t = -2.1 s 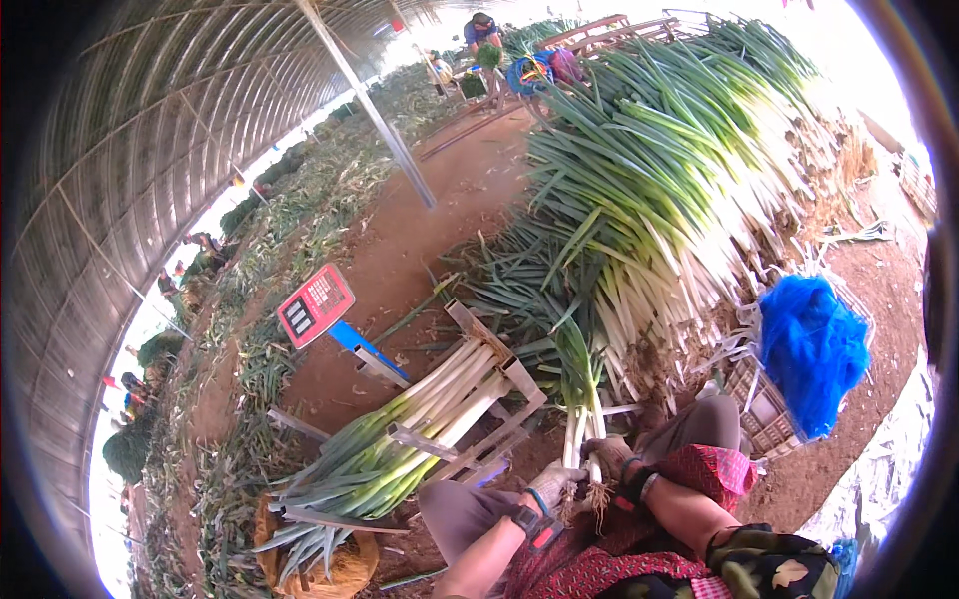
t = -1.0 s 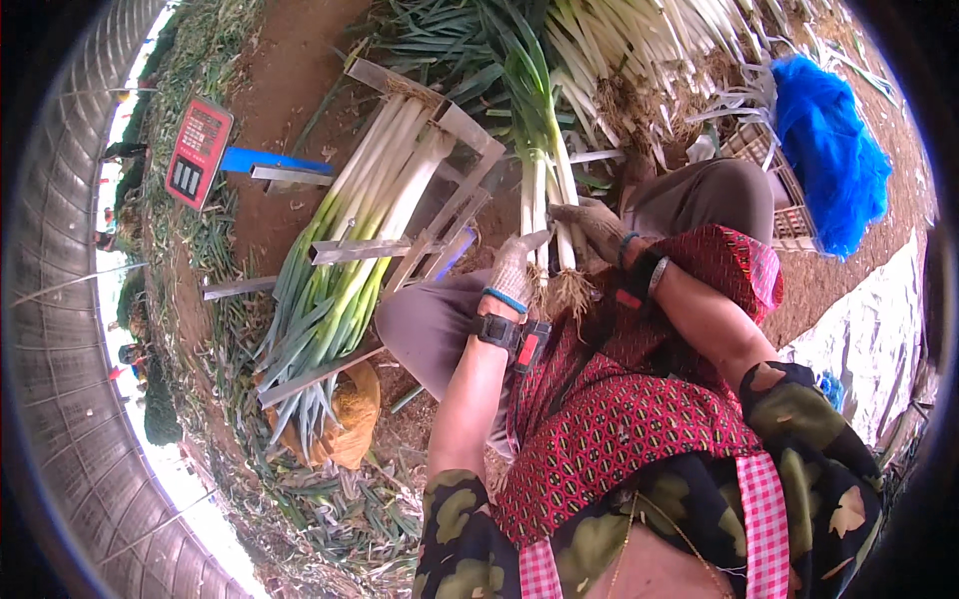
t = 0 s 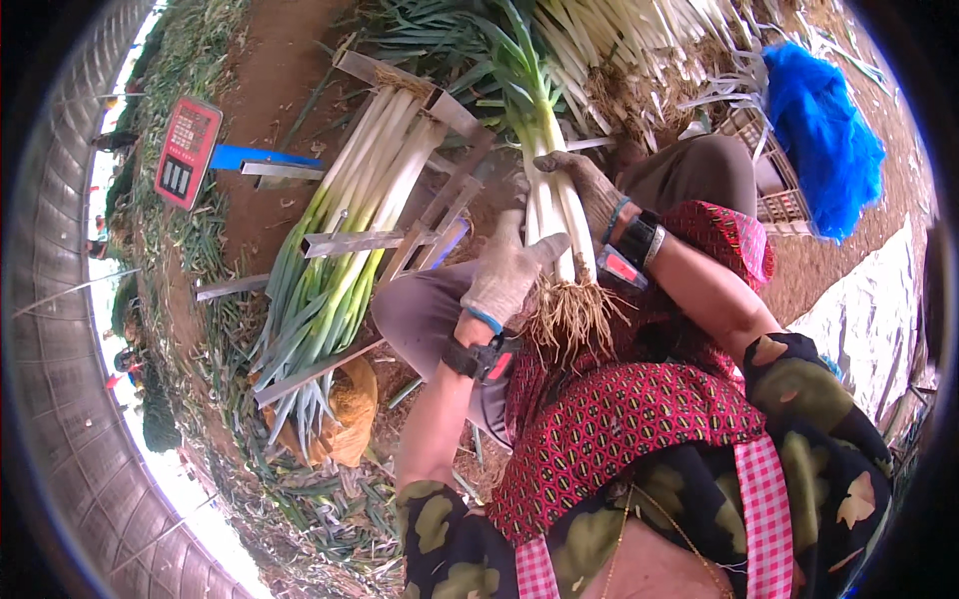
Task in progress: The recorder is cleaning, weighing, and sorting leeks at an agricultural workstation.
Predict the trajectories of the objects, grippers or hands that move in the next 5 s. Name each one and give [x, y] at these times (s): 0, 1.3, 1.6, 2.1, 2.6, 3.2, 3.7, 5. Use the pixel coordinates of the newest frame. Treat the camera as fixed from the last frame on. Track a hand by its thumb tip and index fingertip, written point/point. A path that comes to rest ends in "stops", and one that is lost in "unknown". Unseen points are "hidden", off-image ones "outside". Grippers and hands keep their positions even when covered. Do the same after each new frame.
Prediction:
bunch of leeks: [545, 157] [509, 99] [501, 147] [603, 51] [667, 86] [673, 88] [627, 89] [303, 230]
left hand: [564, 241]/[539, 219] [481, 231]/[455, 189] [496, 212]/[502, 185] [514, 267]/[507, 252] [596, 142]/[591, 133] [672, 187]/[643, 146] [392, 335]/[366, 312] [416, 356]/[401, 348]
right hand: [548, 166]/[532, 175] [508, 48]/[494, 48] [502, 79]/[480, 94] [592, 12]/[558, 17] [698, 23]/[659, 15] [710, 45]/[670, 33] [735, 55]/[691, 37] [369, 151]/[322, 154]

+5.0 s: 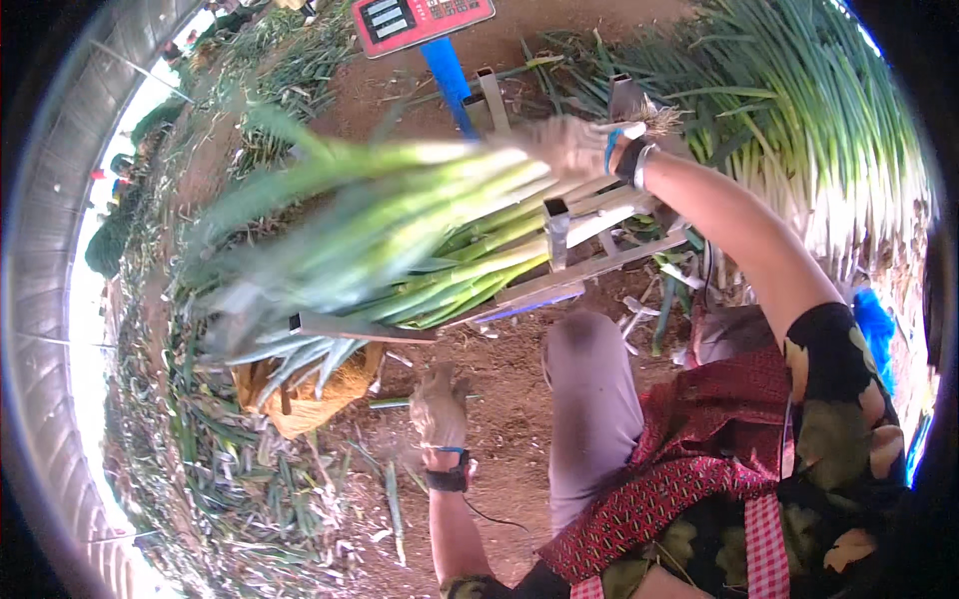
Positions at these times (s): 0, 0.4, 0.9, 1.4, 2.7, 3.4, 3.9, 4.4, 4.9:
bunch of leeks: [427, 187] [502, 197] [504, 213] [484, 225] [468, 233] [564, 184] hidden hidden hidden
left hand: [463, 384]/[452, 367] [496, 256]/[471, 219] [496, 239]/[471, 198] [491, 215]/[465, 199] [300, 245]/[287, 256] [430, 265]/[424, 270] [700, 330]/[690, 323] [712, 319]/[701, 314] [715, 329]/[701, 321]
right hand: [549, 172]/[511, 139] [599, 203]/[576, 180] [560, 237]/[560, 187] [572, 234]/[562, 196] [530, 243]/[531, 207] [685, 207]/[673, 190] [706, 228]/[734, 219] [700, 224]/[722, 217] [699, 220]/[702, 220]

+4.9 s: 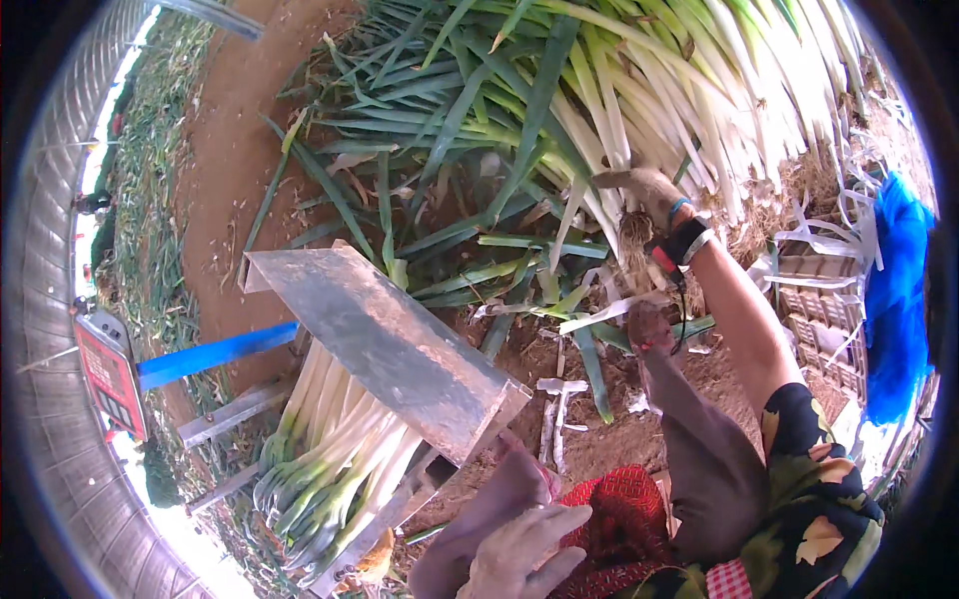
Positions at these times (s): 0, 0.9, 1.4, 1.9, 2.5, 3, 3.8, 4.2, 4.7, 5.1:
bunch of leeks: [599, 105] [622, 112] [613, 280] [637, 322] [674, 395] hidden [349, 374] [357, 378] [371, 379] [371, 379]
loose green leek leaf: hidden hidden hidden hidden hidden hidden [298, 356] [302, 369] [310, 385] [169, 249]
left hand: outside/[585, 562] [568, 490]/[578, 452] [616, 469]/[636, 466] [658, 536]/[668, 513] outside outside [309, 455]/[269, 448] [339, 435]/[293, 427] [349, 440]/[296, 440] [349, 434]/[312, 426]
right hand: [605, 185]/[611, 171] [654, 208]/[635, 217] [629, 402]/[611, 410] [655, 412]/[619, 422] [705, 432]/[661, 383] unknown

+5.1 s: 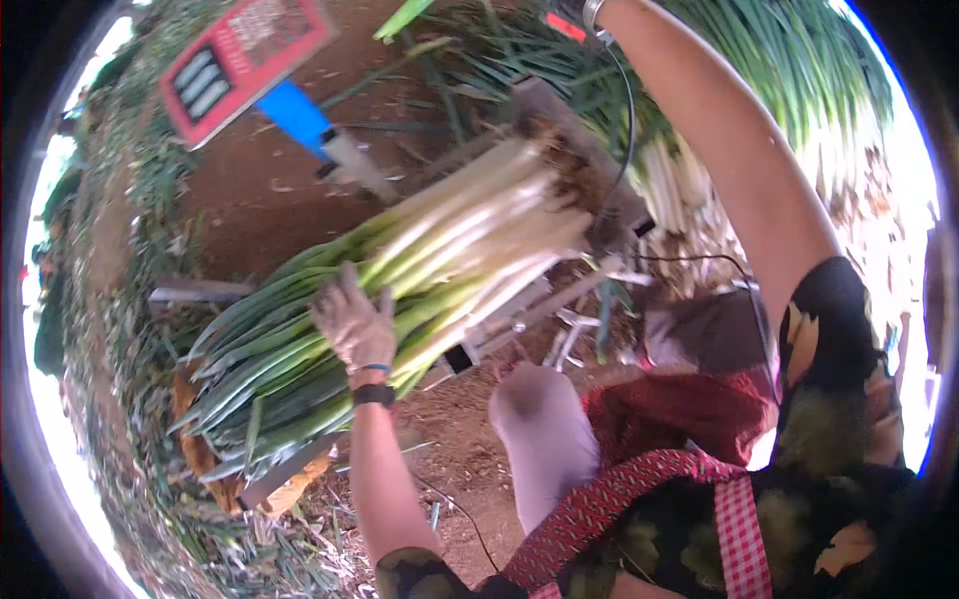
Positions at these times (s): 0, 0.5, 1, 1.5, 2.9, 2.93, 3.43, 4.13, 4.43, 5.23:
bunch of leeks: hidden [662, 165] [649, 163] [660, 182] [653, 293] [652, 294] [675, 300] [748, 296] [784, 341] [831, 284]
left hand: [386, 289]/[346, 267] [352, 313]/[320, 284] [334, 334]/[310, 296] [356, 306]/[328, 278] [654, 380]/[653, 373] [654, 385]/[654, 375] [680, 401]/[681, 397] [692, 324]/[666, 294] [712, 273]/[708, 252] [363, 558]/[337, 557]
right hand: outside [662, 204]/[677, 179] [647, 218]/[675, 192] [671, 239]/[671, 238] [645, 361]/[628, 356] [639, 363]/[622, 354] [652, 348]/[641, 345] [772, 336]/[750, 338] [804, 393]/[782, 385] [848, 342]/[821, 316]

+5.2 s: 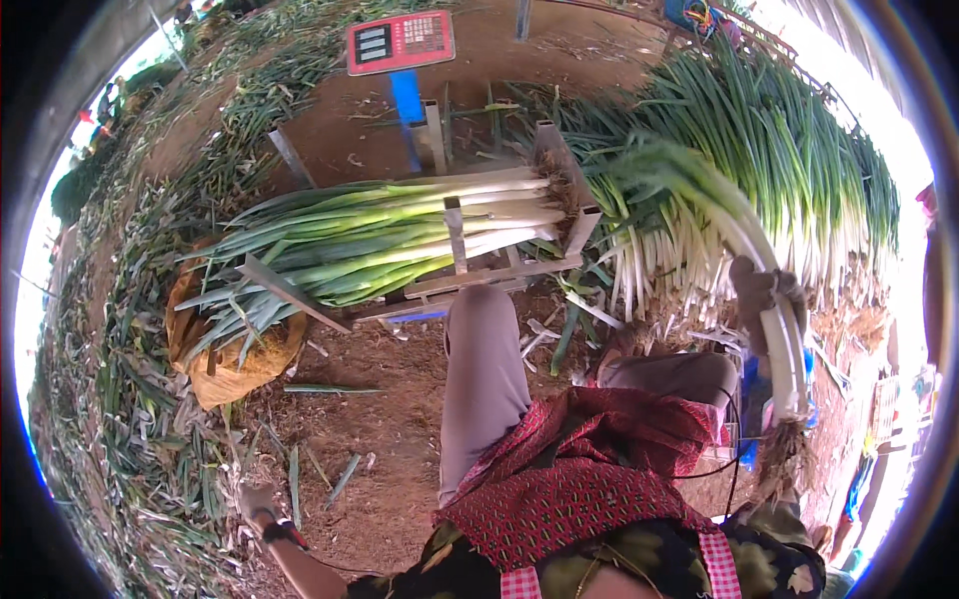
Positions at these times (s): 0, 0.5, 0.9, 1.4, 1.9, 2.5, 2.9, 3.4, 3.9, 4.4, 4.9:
bunch of leeks: [746, 240] [534, 72] [412, 195] [423, 202] [444, 182] [444, 182] [444, 182] hidden hidden hidden hidden
bunch of leeks: hidden hidden hidden hidden hidden [647, 269] [647, 253] [656, 239] [617, 290] [606, 314] [651, 298]
left hand: [270, 475]/[246, 464] [334, 399]/[306, 365] [380, 280]/[361, 234] [400, 213]/[388, 187] [385, 215]/[377, 191] [348, 214]/[350, 189] [352, 212]/[351, 187] [447, 188]/[437, 164] [609, 339]/[614, 352] [603, 352]/[600, 353] [659, 372]/[650, 382]
right hand: [770, 282]/[744, 273] [546, 155]/[554, 81] [457, 199]/[427, 166] [486, 214]/[481, 182] [501, 137]/[497, 112] [636, 294]/[652, 286] [636, 284]/[649, 275] [641, 254]/[646, 258] [617, 312]/[610, 318] [608, 318]/[600, 325] [676, 287]/[638, 276]

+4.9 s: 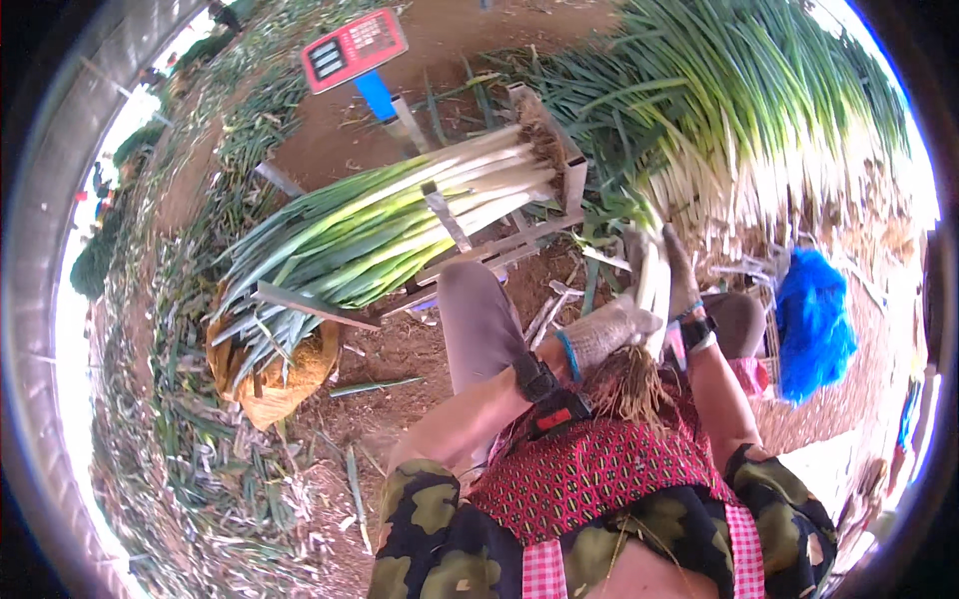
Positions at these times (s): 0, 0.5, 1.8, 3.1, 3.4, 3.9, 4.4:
bunch of leeks: [650, 247] [655, 65] [406, 190] stops
single leek: hidden hidden hidden [650, 208] [619, 208] [655, 177] [697, 212]
left hand: [667, 321]/[662, 332] [603, 276]/[581, 208] [422, 240]/[397, 210] [389, 258]/[364, 232] [389, 262]/[365, 233] [400, 252]/[384, 225] [693, 188]/[696, 207]
right hand: [675, 230]/[635, 227] [624, 82]/[610, 54] [497, 164]/[482, 151] [659, 216]/[674, 212] [617, 241]/[626, 232] [666, 197]/[672, 214] [731, 331]/[725, 341]

